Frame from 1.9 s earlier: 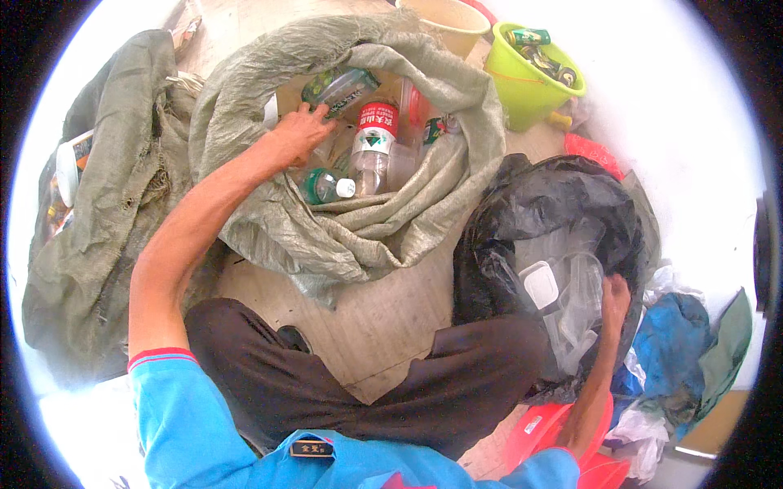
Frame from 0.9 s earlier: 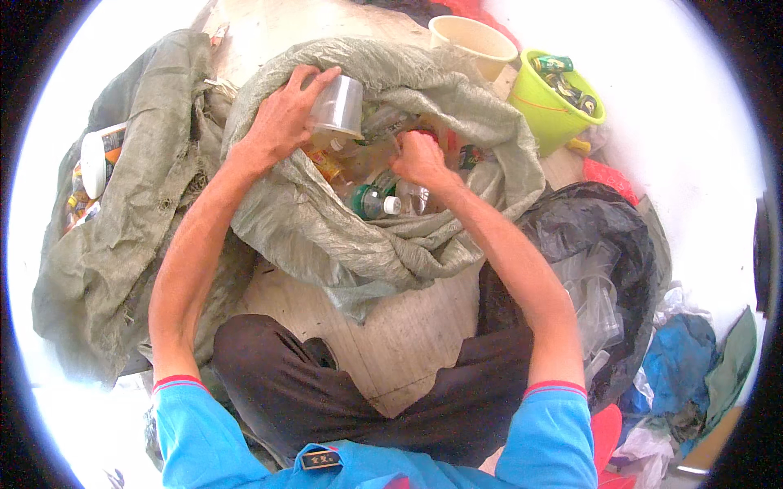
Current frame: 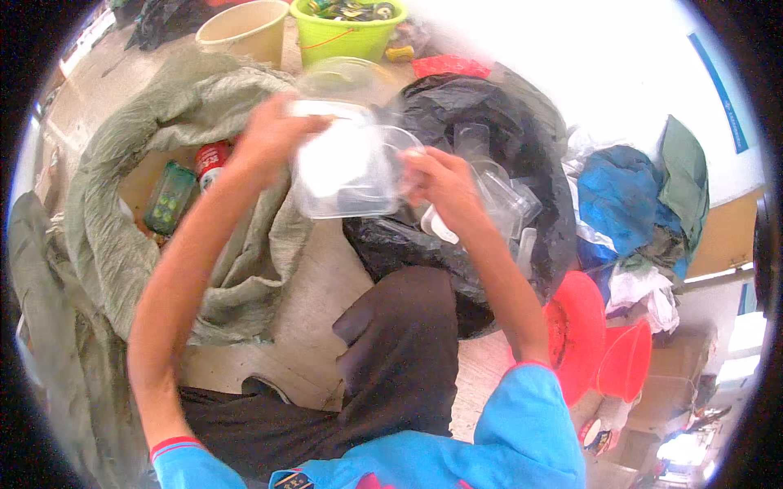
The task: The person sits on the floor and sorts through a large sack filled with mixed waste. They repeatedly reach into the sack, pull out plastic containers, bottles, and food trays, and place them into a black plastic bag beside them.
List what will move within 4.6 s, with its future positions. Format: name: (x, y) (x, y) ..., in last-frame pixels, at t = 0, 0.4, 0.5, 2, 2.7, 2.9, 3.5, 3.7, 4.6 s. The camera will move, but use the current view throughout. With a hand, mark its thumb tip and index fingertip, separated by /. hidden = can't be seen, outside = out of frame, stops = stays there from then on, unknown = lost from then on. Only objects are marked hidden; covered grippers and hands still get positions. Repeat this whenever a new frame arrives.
clear rectangular plastic box: (343, 165) (462, 185) (462, 185) hidden hidden hidden hidden hidden hidden
clear round plastic container: (394, 159) (515, 200) (493, 179) hidden hidden hidden hidden hidden hidden
wide green-tinted bottle: (169, 198) (169, 198) (169, 198) (182, 197) (257, 142) (172, 115) hidden hidden hidden
clear water bottle with red and white label: (213, 165) (213, 165) (213, 165) (213, 165) (213, 165) (213, 165) (213, 165) (217, 187) (151, 161)
left hand: (328, 123)/(309, 106) (420, 173)/(398, 154) (356, 164)/(343, 150) unknown
right hand: (413, 156)/(404, 164) (508, 205)/(518, 198) (496, 195)/(504, 184) (214, 193)/(194, 161) (299, 119)/(291, 79) (221, 74)/(230, 38) (132, 203)/(152, 210) (215, 199)/(234, 178) (140, 168)/(156, 131)

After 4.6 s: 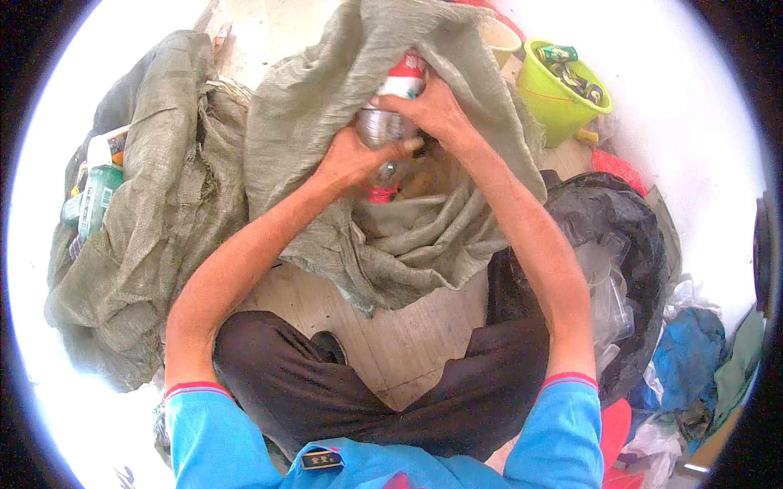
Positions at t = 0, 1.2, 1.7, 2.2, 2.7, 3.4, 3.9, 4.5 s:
grey-green woven sack: (391, 165) (395, 173) (373, 172) (368, 176) (368, 176) (368, 176) (385, 173) (378, 171)
clear water bottle with red and white label: (391, 104) (57, 181) (65, 201) (63, 223) (74, 211) (70, 206) (67, 219) (67, 219)
bottle with red and yellow label: hidden hidden (416, 180) (467, 73) (82, 134) (85, 191) stops
left hand: (411, 150)/(385, 119) (62, 216)/(37, 203) (73, 231)/(52, 213) (68, 245)/(56, 235) (74, 264)/(62, 257) (83, 235)/(59, 214) (80, 156)/(76, 133) (344, 127)/(353, 86)
right hand: (380, 102)/(401, 81) (353, 186)/(350, 159) (425, 171)/(428, 154) (579, 88)/(562, 87) (78, 116)/(97, 116) (225, 164)/(240, 169) (442, 187)/(451, 186) (465, 161)/(472, 114)

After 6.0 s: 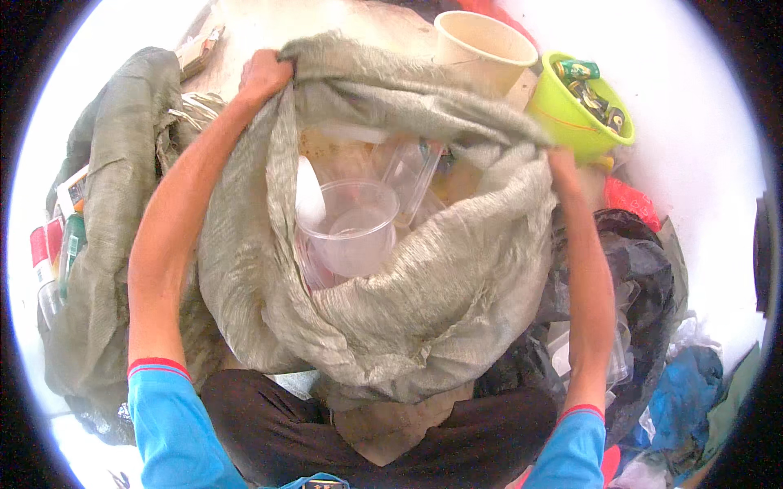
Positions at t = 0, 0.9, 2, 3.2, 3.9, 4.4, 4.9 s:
grey-green woven sack: (379, 220) (380, 228) (362, 232) (369, 258) (368, 244) stops
white plastic bowl: (308, 192) (308, 192) (308, 192) (308, 192) (332, 295) (377, 269) (616, 276)
red plastic bowl: hidden hidden (413, 253) (413, 253) (391, 253) (433, 261) (538, 246)
left hand: (290, 61)/(284, 61) (305, 105)/(292, 68) (458, 397)/(457, 387) (446, 406)/(448, 391) (296, 270)/(291, 234) (327, 241)/(321, 217) (323, 203)/(318, 175)
right hand: (540, 142)/(540, 144) (524, 195)/(517, 196) (438, 255)/(449, 253) (559, 244)/(562, 231) (402, 269)/(420, 261) (409, 264)/(406, 267) (598, 295)/(591, 277)

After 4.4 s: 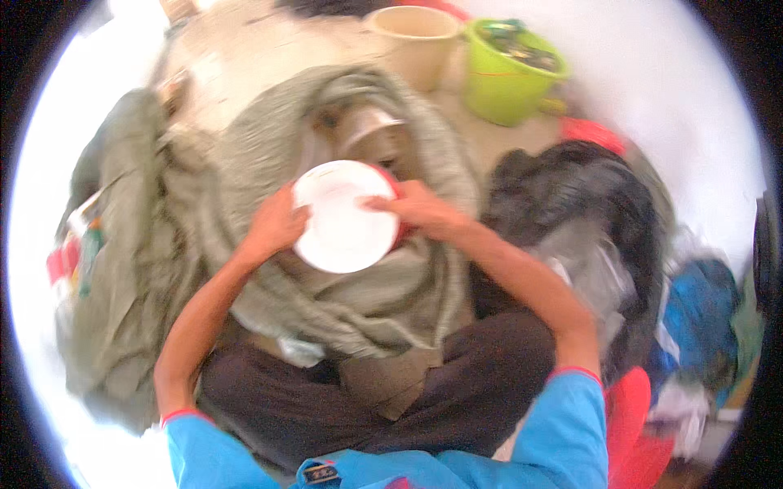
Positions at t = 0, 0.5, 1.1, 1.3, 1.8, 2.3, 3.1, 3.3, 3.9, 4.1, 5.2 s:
white plastic bowl: (345, 216) (540, 159) (578, 324) (578, 324) (578, 324) (578, 324) (578, 324) (575, 330) (612, 285) (593, 283) (572, 288)
red plastic bowl: (391, 202) (473, 164) (590, 290) hidden hidden hidden hidden hidden (574, 265) (593, 252) (566, 292)
food-stained clear bowl: (371, 132) (371, 132) (371, 132) (371, 132) (376, 117) (588, 202) (589, 269) (594, 262) stops
clear round plastic tub: (301, 165) (301, 165) (304, 156) (310, 155) (298, 159) (312, 156) (390, 133) (430, 148) (437, 190) (431, 190) (522, 231)
left hand: (305, 208)/(297, 192) (292, 170)/(286, 154) (302, 183)/(296, 147) (303, 178)/(302, 165) (287, 185)/(289, 179) (287, 173)/(284, 168) (326, 162)/(327, 154) (356, 184)/(366, 174) (382, 229)/(392, 218) (380, 230)/(388, 220) (468, 263)/(479, 257)
right hand: (369, 204)/(373, 216) (549, 197)/(540, 186) (601, 245)/(605, 232) (441, 168)/(435, 139) (402, 97)/(407, 87) (603, 227)/(594, 224) (597, 283)/(598, 295) (576, 318)/(582, 325) (614, 289)/(617, 288) (606, 282)/(612, 287) (587, 263)/(561, 237)

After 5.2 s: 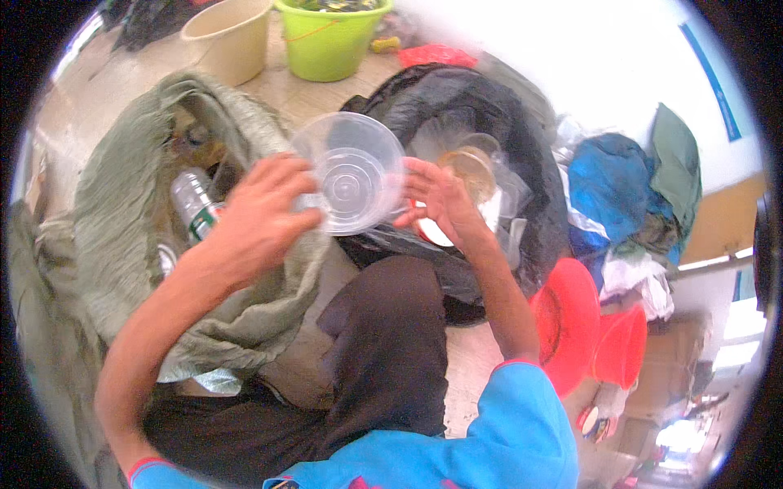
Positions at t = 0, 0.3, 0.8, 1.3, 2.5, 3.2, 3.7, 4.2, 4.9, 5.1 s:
grey-green woven sack: (196, 220) (196, 220) (196, 220) (196, 220) (199, 236) (191, 234) stops
clear round plastic tub: (347, 174) (446, 193) (484, 207) (487, 217) hidden hidden hidden hidden hidden hidden
large clear bottle with green label: (197, 208) (197, 208) (197, 208) (197, 208) (206, 222) (36, 243) hidden hidden hidden hidden
bunch of clear plastic lids and containers: (165, 259) (165, 259) (165, 259) (165, 259) (165, 259) (165, 259) (165, 259) (165, 259) (165, 259) (173, 232)
left hand: (300, 232)/(309, 220) (412, 234)/(410, 220) (220, 228)/(224, 212) (218, 244)/(220, 229) (107, 317)/(102, 288) (68, 248)/(45, 223) unknown
right hand: (441, 177)/(409, 164) (456, 199)/(441, 195) (491, 206)/(507, 207) (403, 223)/(410, 218) (193, 231)/(212, 171) (44, 193)/(61, 168) (171, 205)/(193, 194) (141, 193)/(175, 172) (167, 199)/(166, 182) (186, 188)/(185, 175)

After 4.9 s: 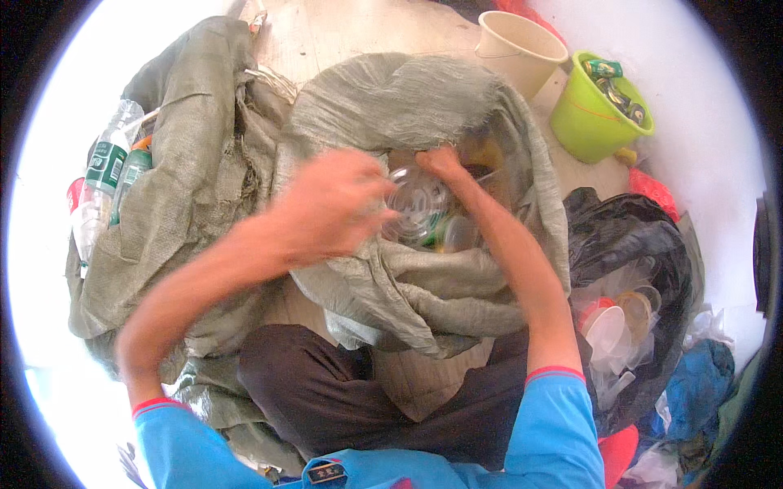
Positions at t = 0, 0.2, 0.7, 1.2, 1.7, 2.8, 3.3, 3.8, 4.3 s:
black plastic bag: (626, 300) (626, 300) (626, 300) (626, 300) (626, 300) (626, 300) (625, 328) (631, 325) (647, 308)
bunch of clear plastic lids and containers: (415, 203) (422, 193) (415, 203) (407, 202) (441, 208) (651, 307) (596, 374) (596, 374) hidden
left hand: (379, 218)/(387, 192) (432, 227)/(424, 214) (383, 196)/(354, 150) (359, 216)/(353, 178) (431, 219)/(395, 155) (655, 319)/(655, 250) (584, 283)/(587, 238) (587, 221)/(585, 221) (606, 164)/(610, 156)
right hand: (411, 153)/(414, 137) (437, 159)/(439, 146) (455, 177)/(446, 157) (446, 191)/(436, 162) (453, 200)/(447, 179) (650, 318)/(655, 298) (645, 358)/(635, 366) (646, 397)/(667, 405) (689, 399)/(697, 411)

